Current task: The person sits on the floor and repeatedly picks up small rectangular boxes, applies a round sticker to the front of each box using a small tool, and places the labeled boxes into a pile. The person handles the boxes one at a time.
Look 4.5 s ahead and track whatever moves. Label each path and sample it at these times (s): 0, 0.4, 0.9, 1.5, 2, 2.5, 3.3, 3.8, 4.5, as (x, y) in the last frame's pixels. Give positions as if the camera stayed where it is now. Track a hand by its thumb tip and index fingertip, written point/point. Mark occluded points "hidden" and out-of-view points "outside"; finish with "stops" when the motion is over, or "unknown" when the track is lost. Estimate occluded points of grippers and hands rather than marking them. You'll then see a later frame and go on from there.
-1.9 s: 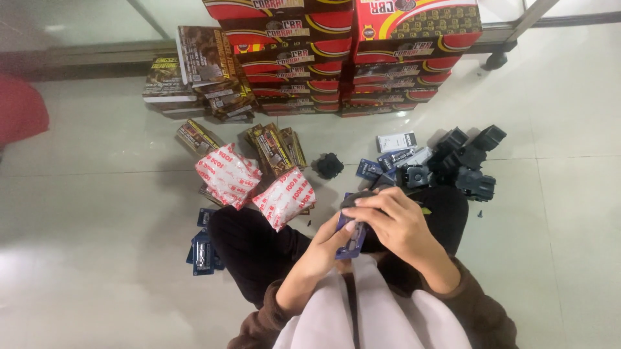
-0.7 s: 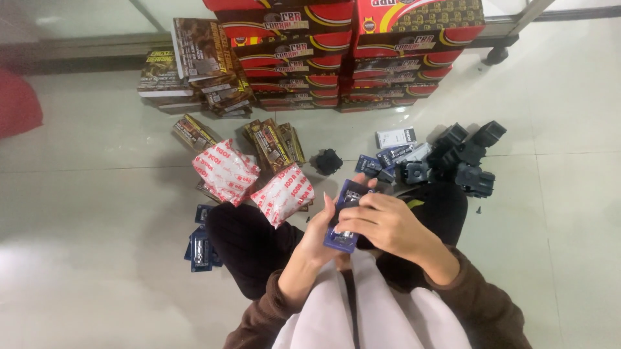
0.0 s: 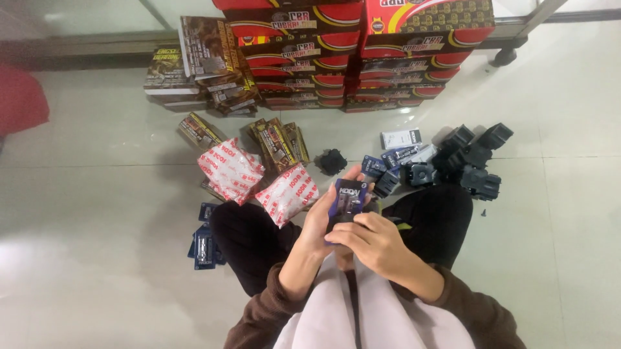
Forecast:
blue KODAI blister pack: (347, 204) (347, 195) (344, 191) (326, 178) (320, 176) (316, 179) (324, 189) (323, 187) (340, 198)
dark gray and green cloth: (343, 223) (347, 206) (345, 198) (334, 215) (341, 210) (345, 213) (355, 211) (346, 209) (361, 186)
left hand: (332, 187)/(356, 170) (333, 173)/(357, 156) (332, 170)/(351, 149) (302, 164)/(314, 135) (285, 161)/(293, 131) (281, 171)/(287, 135) (293, 168)/(304, 139) (293, 166)/(310, 136) (315, 176)/(334, 151)
right hand: (331, 244)/(330, 234) (338, 207)/(334, 204) (337, 198)/(333, 197) (330, 208)/(325, 207) (335, 218)/(325, 221) (344, 220)/(330, 225) (362, 203)/(351, 208) (350, 202)/(347, 202) (361, 187)/(361, 192)

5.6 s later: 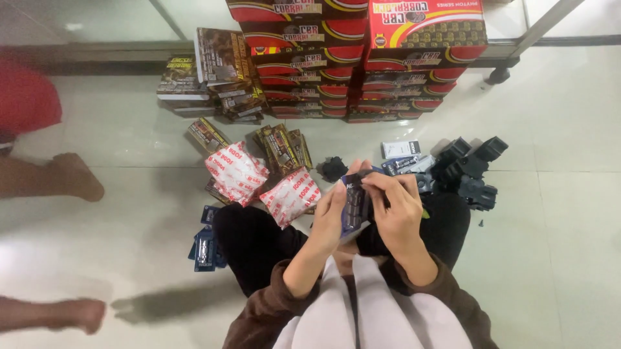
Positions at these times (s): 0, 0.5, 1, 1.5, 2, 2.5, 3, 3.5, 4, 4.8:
blue KODAI blister pack: (353, 206) (352, 209) (349, 211) (337, 195) (337, 193) (331, 184) (326, 184) (334, 193) (330, 189) (323, 182)
dark gray and green cloth: (367, 179) (361, 178) (360, 182) (365, 191) (344, 207) (338, 213) (357, 208) stops
left hand: (349, 178)/(366, 163) (356, 173)/(374, 167) (348, 180)/(366, 169) (319, 171)/(337, 148) (323, 172)/(341, 151) (311, 168)/(327, 143) (296, 164)/(311, 137) (305, 176)/(320, 148) (301, 174)/(317, 148) (338, 184)/(302, 155)
right hand: (368, 178)/(365, 180) (361, 179)/(359, 179) (361, 186)/(353, 189) (362, 190)/(366, 185) (339, 202)/(334, 202) (336, 214)/(328, 215) (361, 211)/(350, 216) (354, 193)/(354, 195) (354, 191)/(355, 188) (339, 205)/(352, 202)

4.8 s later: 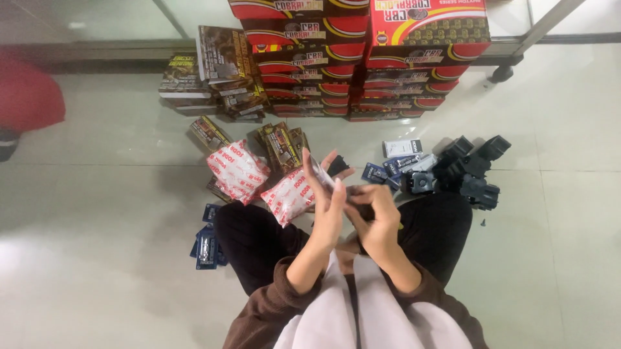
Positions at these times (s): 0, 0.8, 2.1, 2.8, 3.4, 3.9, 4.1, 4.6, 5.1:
blue KODAI blister pack: (323, 178) (326, 173) (333, 205) (340, 202) (328, 189) (318, 188) (322, 188) (324, 190) (345, 204)
dark gray and green cloth: (359, 206) (328, 195) (349, 189) (362, 194) (343, 227) (344, 218) (332, 223) (356, 216) (354, 193)
left hand: (339, 180)/(303, 151) (299, 163)/(317, 140) (323, 168)/(344, 166) (310, 184)/(338, 161) (300, 170)/(322, 148) (286, 172)/(305, 147) (291, 174)/(309, 149) (288, 173)/(315, 149) (321, 180)/(346, 162)
right hand: (339, 201)/(352, 199) (329, 196)/(322, 188) (347, 176)/(347, 176) (360, 183)/(355, 180) (344, 219)/(337, 218) (349, 208)/(344, 204) (331, 227)/(326, 225) (362, 218)/(355, 219) (360, 190)/(353, 191)

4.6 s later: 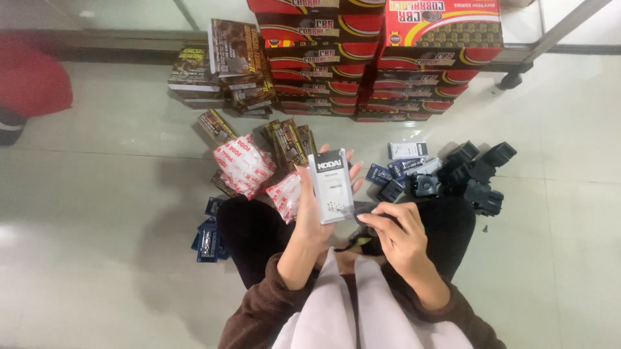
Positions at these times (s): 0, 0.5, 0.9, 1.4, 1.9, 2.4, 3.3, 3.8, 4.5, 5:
blue KODAI blister pack: (332, 186) (352, 202) (347, 202) (351, 206) (350, 212) (349, 201) (339, 187) (344, 191) (338, 187) (333, 192)
dark gray and green cloth: (364, 213) (363, 190) (358, 205) (366, 182) (357, 181) (376, 184) (349, 206) (355, 206) (354, 217) (363, 229)
left hand: (297, 168)/(324, 146) (329, 177)/(355, 160) (327, 176)/(349, 164) (335, 175)/(358, 167) (344, 173)/(362, 175) (335, 174)/(355, 163) (315, 166)/(337, 149) (323, 171)/(344, 156) (308, 167)/(329, 147) (306, 173)/(323, 152)
right hand: (370, 216)/(363, 216) (369, 187)/(363, 188) (363, 204)/(358, 204) (365, 178)/(362, 176) (355, 178)/(350, 176) (370, 177)/(368, 175) (349, 209)/(342, 214) (352, 206)/(346, 214) (355, 223)/(346, 221) (379, 209)/(374, 205)

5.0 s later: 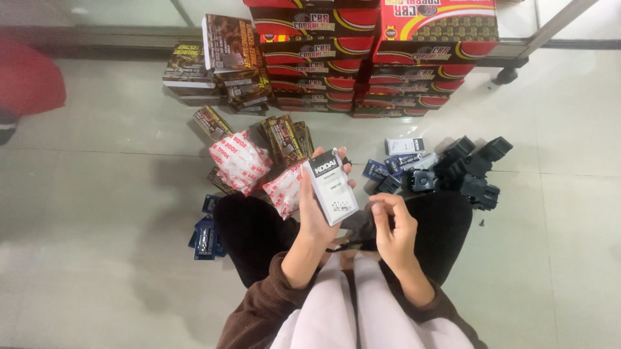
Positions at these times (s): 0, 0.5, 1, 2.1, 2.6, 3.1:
blue KODAI blister pack: (331, 187) (360, 178) (306, 196) (211, 245) stops
dark gray and green cloth: (361, 223) (357, 224) (331, 241) (246, 248) (262, 243) (371, 210)
left hand: (303, 168)/(320, 147) (342, 186)/(316, 152) (299, 198)/(293, 186) (200, 249)/(196, 249) (214, 220)/(212, 216) (366, 189)/(368, 185)
right hand: (376, 203)/(371, 199) (371, 201)/(372, 211) (324, 208)/(320, 213) (207, 246)/(208, 239) (243, 223)/(239, 229) (375, 192)/(377, 194)

